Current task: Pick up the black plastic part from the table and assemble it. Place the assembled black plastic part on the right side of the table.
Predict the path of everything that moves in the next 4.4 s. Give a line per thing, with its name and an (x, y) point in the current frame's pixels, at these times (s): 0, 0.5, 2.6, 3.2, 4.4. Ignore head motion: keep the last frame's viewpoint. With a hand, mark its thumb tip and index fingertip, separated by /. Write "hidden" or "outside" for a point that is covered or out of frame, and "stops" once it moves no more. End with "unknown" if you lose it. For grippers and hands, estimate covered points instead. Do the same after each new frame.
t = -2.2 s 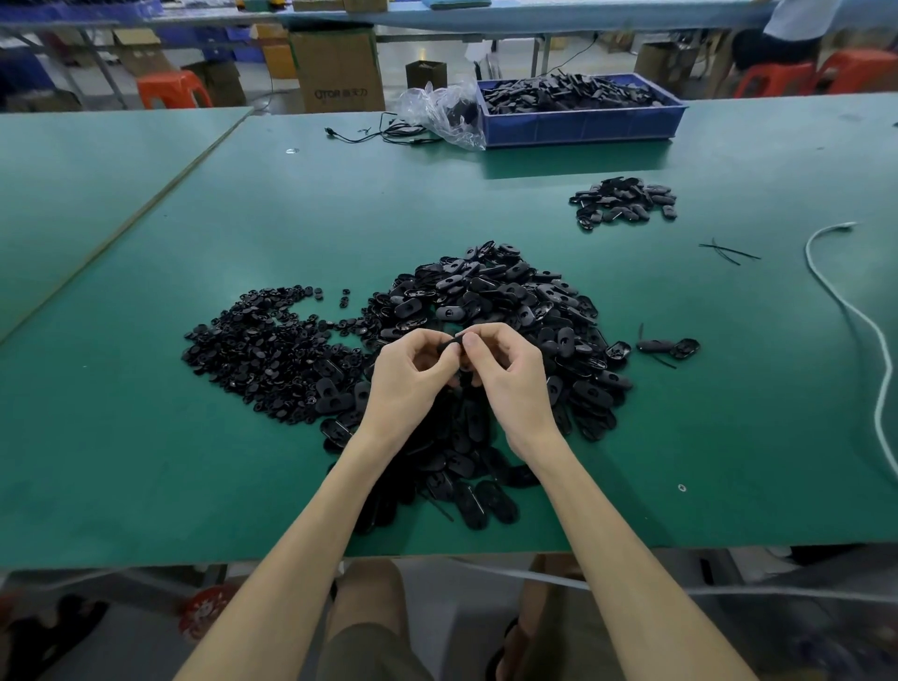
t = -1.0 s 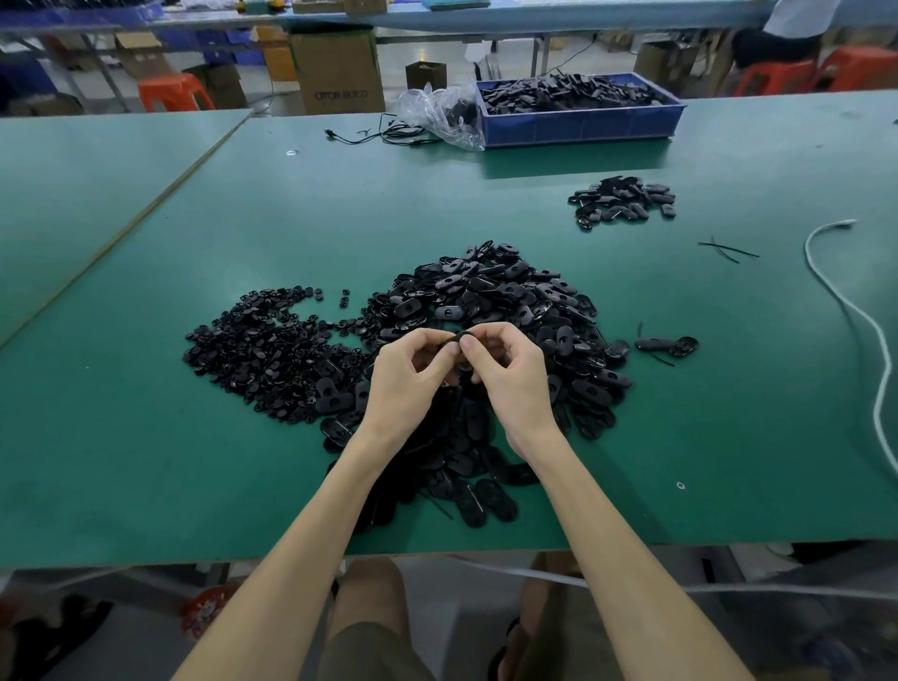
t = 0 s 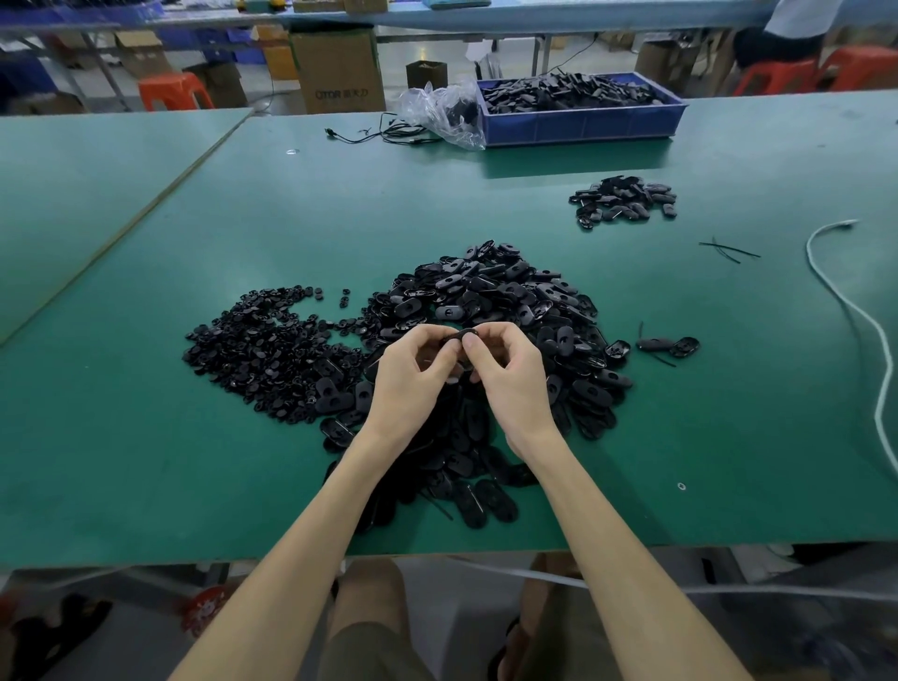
black oval plastic shell: (463, 336) (469, 357) (661, 349) stops
left hand: (452, 344)/(458, 336) (353, 310)/(359, 294) (532, 280)/(551, 267) (412, 338)/(415, 326) (425, 330)/(420, 337)
right hand: (469, 338)/(469, 338) (479, 342)/(473, 325) (471, 354)/(466, 349) (441, 362)/(446, 334) (460, 338)/(458, 356)

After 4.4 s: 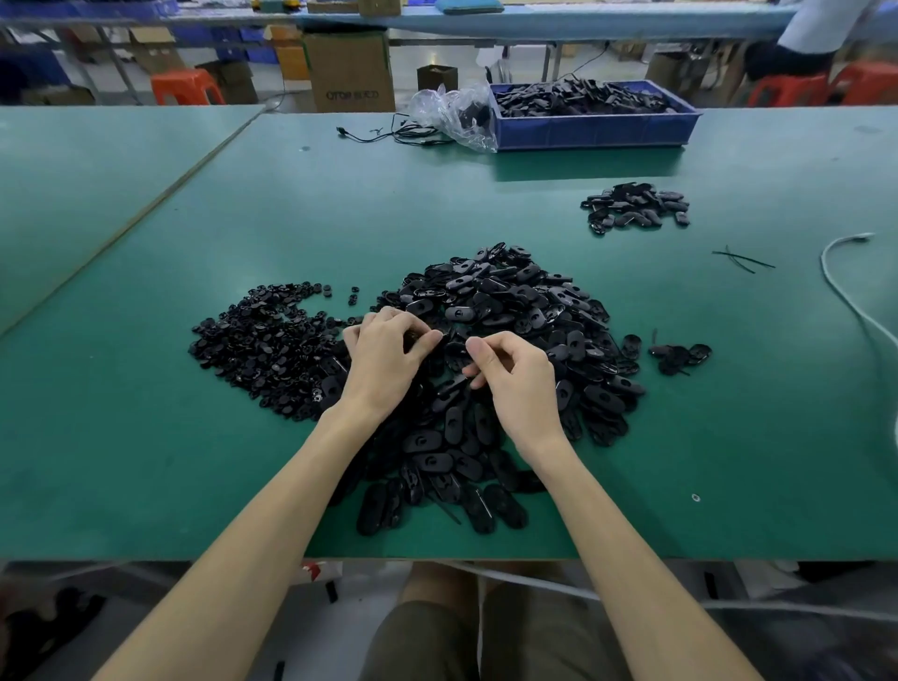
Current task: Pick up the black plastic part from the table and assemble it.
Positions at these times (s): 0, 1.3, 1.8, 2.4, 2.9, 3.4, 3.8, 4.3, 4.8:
black oval plastic shell: (457, 383) (453, 386) (466, 334) (487, 315) (491, 323) (487, 325) (483, 325) stops
left hand: (436, 330)/(432, 337) (397, 317)/(396, 317) (449, 310)/(457, 314) (460, 323)/(461, 319) (463, 330)/(465, 319) (464, 329)/(469, 317) (466, 331)/(463, 326) (472, 336)/(472, 332) (474, 336)/(472, 333)
right hand: (473, 339)/(470, 357) (481, 347)/(473, 350) (478, 347)/(473, 346) (492, 330)/(480, 326) (494, 341)/(493, 331) (491, 340)/(492, 330) (487, 341)/(490, 336) stops

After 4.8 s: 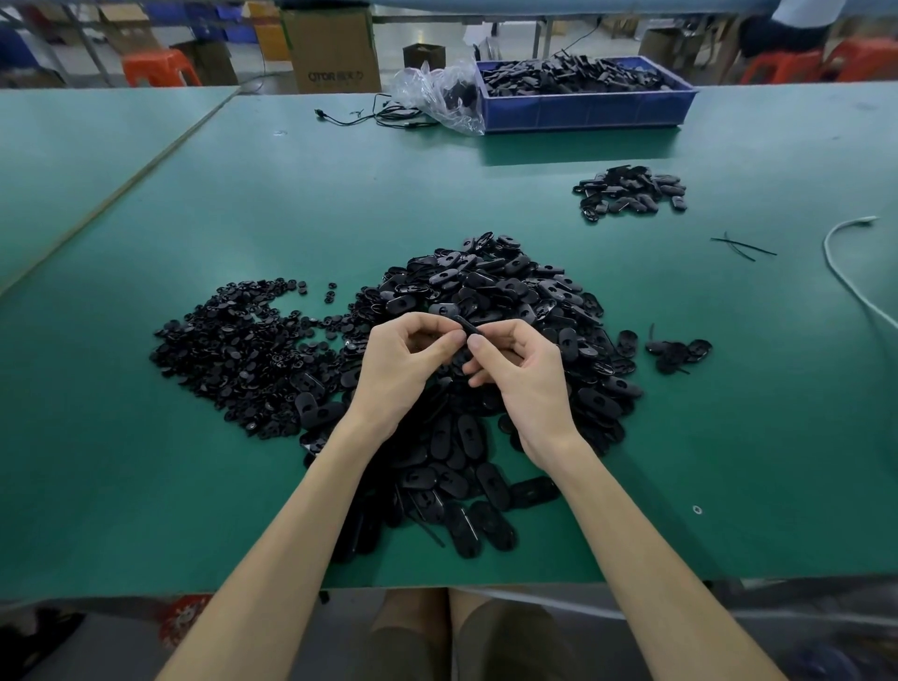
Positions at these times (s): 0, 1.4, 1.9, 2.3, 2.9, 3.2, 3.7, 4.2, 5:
left hand: (460, 334)/(458, 332) (453, 329)/(453, 327) (457, 333)/(461, 328) (456, 333)/(455, 326) (457, 331)/(452, 318) (460, 330)/(461, 315) (459, 328)/(459, 304) (463, 331)/(465, 311) (465, 342)/(473, 316)

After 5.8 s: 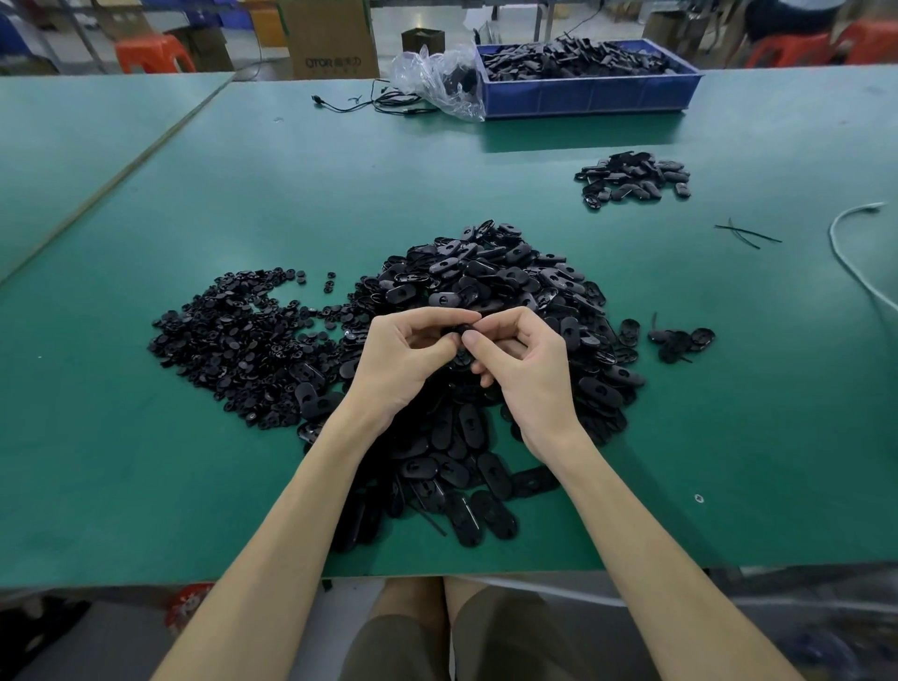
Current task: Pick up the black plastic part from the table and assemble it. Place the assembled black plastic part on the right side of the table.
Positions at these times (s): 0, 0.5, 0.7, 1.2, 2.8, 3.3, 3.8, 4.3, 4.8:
black oval plastic shell: (462, 331) (464, 333) (467, 331) (468, 332) (690, 335) stops
left hand: (453, 339)/(471, 318) (456, 339)/(472, 318) (462, 338)/(471, 314) (464, 340)/(473, 319) (620, 278)/(645, 268) (320, 303)/(335, 289) (336, 324)/(345, 321) (355, 320)/(347, 321) (348, 312)/(346, 307)

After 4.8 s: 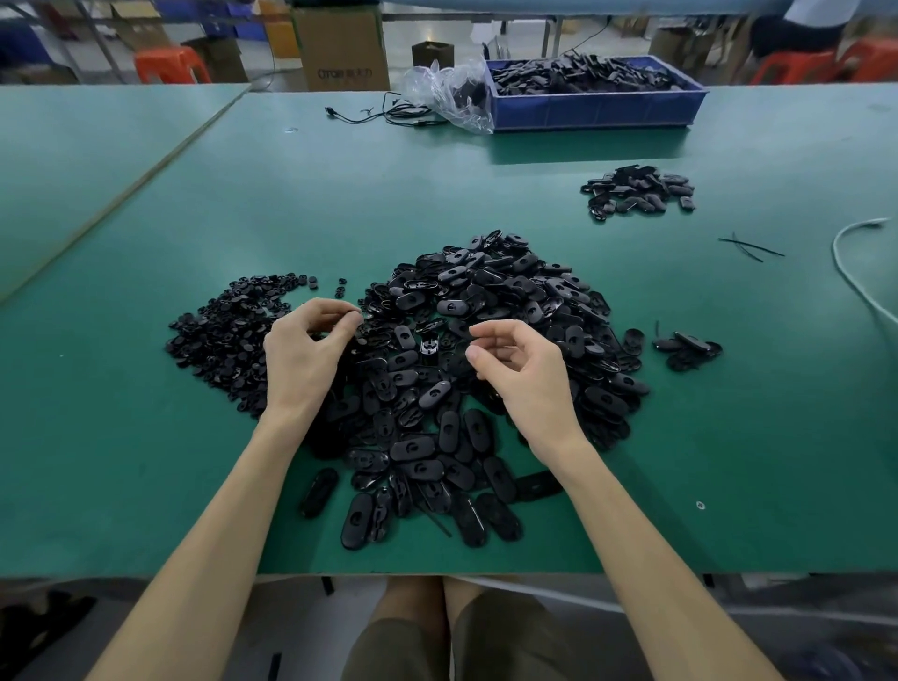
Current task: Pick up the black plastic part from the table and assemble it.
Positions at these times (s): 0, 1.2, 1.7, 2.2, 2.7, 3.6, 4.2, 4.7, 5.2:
black oval plastic shell: (460, 357) (466, 338) (483, 327) (489, 323) (498, 329) (494, 320) (485, 325) (488, 319) (489, 318)
left hand: (359, 317)/(358, 312) (342, 298)/(342, 292) (450, 316)/(444, 305) (470, 326)/(475, 316) (473, 326)/(476, 320) (473, 327)/(475, 323) (471, 327)/(468, 324) (472, 324)/(473, 318) (472, 321)/(471, 316)
right hand: (471, 353)/(473, 336) (485, 341)/(474, 324) (492, 337)/(493, 333) (486, 345)/(497, 312) (491, 340)/(503, 328) (507, 321)/(504, 320) (490, 330)/(491, 325) (497, 328)/(493, 324) (504, 323)/(496, 322)

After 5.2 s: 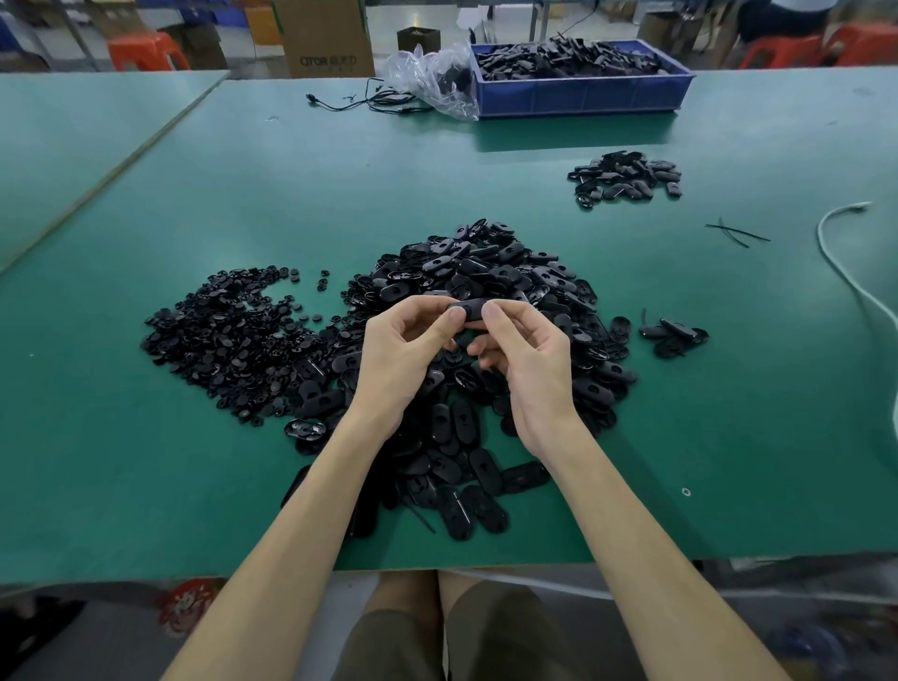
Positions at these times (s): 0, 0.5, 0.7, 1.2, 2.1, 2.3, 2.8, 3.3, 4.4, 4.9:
black oval plastic shell: (473, 309) (472, 311) (473, 310) (472, 313) (469, 316) (472, 313) (450, 311) (453, 310) (462, 326) (469, 321)
left hand: (456, 312)/(454, 307) (455, 313)/(461, 311) (457, 313)/(463, 313) (462, 320)/(463, 322) (456, 322)/(459, 330) (460, 317)/(461, 325) (445, 307)/(453, 314) (443, 312)/(447, 318) (456, 329)/(463, 337) (461, 327)/(467, 329)
right hand: (488, 313)/(481, 313) (488, 313)/(480, 313) (491, 310)/(481, 313) (488, 311)/(485, 319) (481, 316)/(478, 322) (486, 314)/(480, 318) (453, 338)/(452, 342) (466, 325)/(472, 320) (473, 326)/(469, 330) (479, 321)/(475, 326)

